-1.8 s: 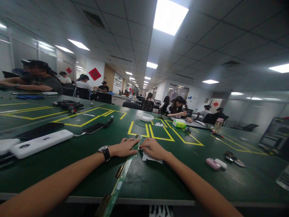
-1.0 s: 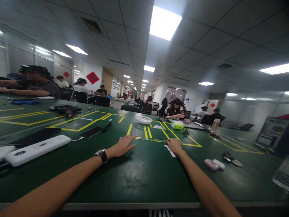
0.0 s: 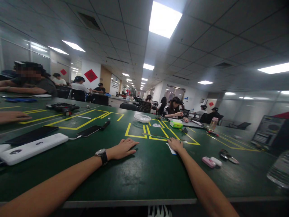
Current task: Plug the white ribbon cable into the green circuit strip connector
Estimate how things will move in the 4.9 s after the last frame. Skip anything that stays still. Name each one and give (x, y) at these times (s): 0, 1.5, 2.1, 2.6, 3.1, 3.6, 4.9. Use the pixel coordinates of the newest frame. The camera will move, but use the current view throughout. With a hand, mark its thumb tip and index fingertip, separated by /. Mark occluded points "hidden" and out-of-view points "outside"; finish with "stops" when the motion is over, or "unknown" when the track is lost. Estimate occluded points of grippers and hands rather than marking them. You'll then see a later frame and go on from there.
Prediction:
green circuit strip: (167, 139) (129, 167) (130, 166) (130, 166) (130, 167) (128, 168) (128, 169)
white ribbon cable: (172, 149) (173, 148) (172, 149) (174, 150) (172, 147) (159, 146) (141, 155)
left hand: (136, 151)/(140, 144) (130, 145)/(134, 140) (132, 147)/(131, 141) (134, 149)/(132, 140) (134, 149)/(132, 140) (134, 149)/(133, 142) (135, 154)/(136, 144)
right hand: (168, 139)/(169, 139) (134, 162)/(129, 159) (168, 139)/(169, 140) (168, 141)/(168, 142) (170, 141)/(171, 141) (158, 143)/(157, 143) (138, 149)/(136, 149)

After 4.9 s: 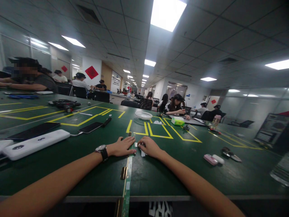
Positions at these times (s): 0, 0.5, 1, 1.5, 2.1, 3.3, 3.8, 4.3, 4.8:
green circuit strip: (129, 166) (129, 166) (129, 166) (128, 166) (136, 152) (169, 137) (169, 136) (167, 134) (167, 134)
white ribbon cable: (143, 153) (143, 152) (143, 153) (143, 154) (158, 150) (173, 145) stops
left hand: (137, 151)/(138, 141) (137, 151)/(138, 141) (138, 151)/(138, 141) (138, 151)/(139, 138) (136, 138)/(137, 128) (139, 148)/(142, 139) (138, 148)/(142, 139) (138, 148)/(142, 140) (138, 147)/(141, 142)
right hand: (140, 146)/(138, 146) (140, 146)/(138, 147) (139, 146)/(138, 146) (139, 146)/(137, 145) (154, 141)/(147, 140) (171, 138)/(173, 136) (170, 138)/(173, 136) (170, 136)/(170, 134) (145, 146)/(141, 141)

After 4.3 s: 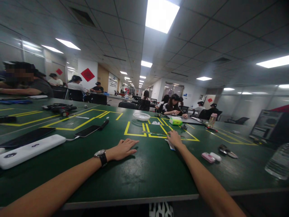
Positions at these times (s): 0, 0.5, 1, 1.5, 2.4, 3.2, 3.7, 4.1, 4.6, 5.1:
left hand: (136, 150)/(140, 141) (136, 149)/(139, 143) (135, 148)/(134, 141) stops
right hand: (167, 136)/(167, 134) (143, 148)/(139, 143) (140, 154)/(136, 144) unknown

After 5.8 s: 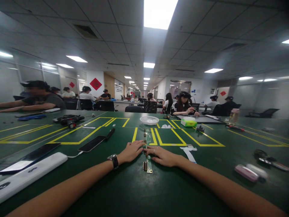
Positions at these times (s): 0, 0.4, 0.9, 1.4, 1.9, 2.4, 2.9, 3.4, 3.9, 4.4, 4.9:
green circuit strip: (148, 148) (149, 148) (146, 149) (146, 149) (145, 151) (145, 154) (145, 154) (145, 155) (145, 155) (146, 153) (178, 136)
white ribbon cable: (189, 153) (189, 153) (176, 147) (155, 142) (154, 142) (154, 143) (154, 143) (154, 143) (154, 143) (152, 143) (171, 145)
left hand: (143, 148)/(146, 145) (145, 151)/(150, 146) (145, 151)/(148, 149) (143, 142)/(146, 140) (146, 143)/(148, 141) (146, 144)/(147, 142) (146, 145)/(147, 142) (146, 145)/(147, 142) (146, 145)/(148, 141) (142, 138)/(142, 136) (142, 139)/(143, 137)
right hand: (154, 160)/(146, 156) (160, 150)/(157, 149) (176, 144)/(176, 145) (158, 138)/(153, 139) (155, 140)/(150, 140) (155, 140)/(149, 139) (154, 140)/(148, 139) (155, 141)/(148, 140) (154, 141)/(148, 141) (154, 142)/(146, 139) (184, 137)/(183, 137)

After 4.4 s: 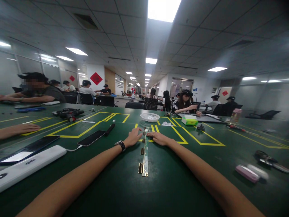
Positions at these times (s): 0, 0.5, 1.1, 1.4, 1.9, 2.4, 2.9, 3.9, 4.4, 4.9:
green circuit strip: (146, 149) (179, 133) (179, 133) (179, 133) (177, 132) (177, 132) (177, 132) (155, 139) (141, 152) (142, 150)
white ribbon cable: (152, 140) (172, 142) (191, 145) (190, 144) (189, 141) (189, 141) (189, 141) (189, 141) (189, 141) (176, 142)
left hand: (142, 134)/(143, 132) (142, 135)/(143, 133) (144, 137)/(145, 137) (144, 138)/(145, 137) (145, 138)/(146, 138) (143, 139)/(145, 138) (144, 139)/(145, 139) (140, 135)/(142, 133) (140, 136)/(141, 134) (141, 137)/(142, 136)
right hand: (154, 139)/(146, 136) (184, 135)/(184, 135) (181, 134)/(183, 135) (180, 134)/(182, 134) (161, 131)/(158, 129) (151, 141)/(145, 140) (154, 136)/(155, 133) (153, 138)/(153, 136) (146, 148)/(139, 149) (179, 133)/(179, 133)

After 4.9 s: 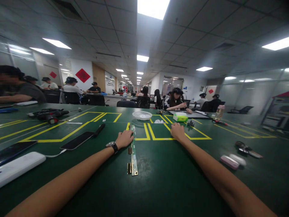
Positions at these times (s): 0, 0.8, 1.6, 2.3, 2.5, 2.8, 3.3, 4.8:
green circuit strip: (134, 149) (135, 152) (136, 155) (134, 156) (134, 155) (134, 159) (150, 137) (166, 132)
white ribbon cable: (167, 138) (145, 141) (145, 142) (145, 142) (145, 143) (147, 146) (169, 143) (178, 143)
left hand: (133, 136)/(134, 135) (136, 139)/(137, 135) (137, 140)/(137, 137) (137, 140)/(138, 138) (137, 140)/(138, 137) (138, 139)/(140, 129) (136, 134)/(137, 128) (137, 137)/(138, 133)
right hand: (171, 130)/(171, 129) (146, 138)/(143, 138) (144, 140)/(140, 138) (145, 141)/(139, 138) (145, 141)/(139, 139) (145, 140)/(138, 139) (161, 133)/(158, 133) (172, 132)/(172, 133)

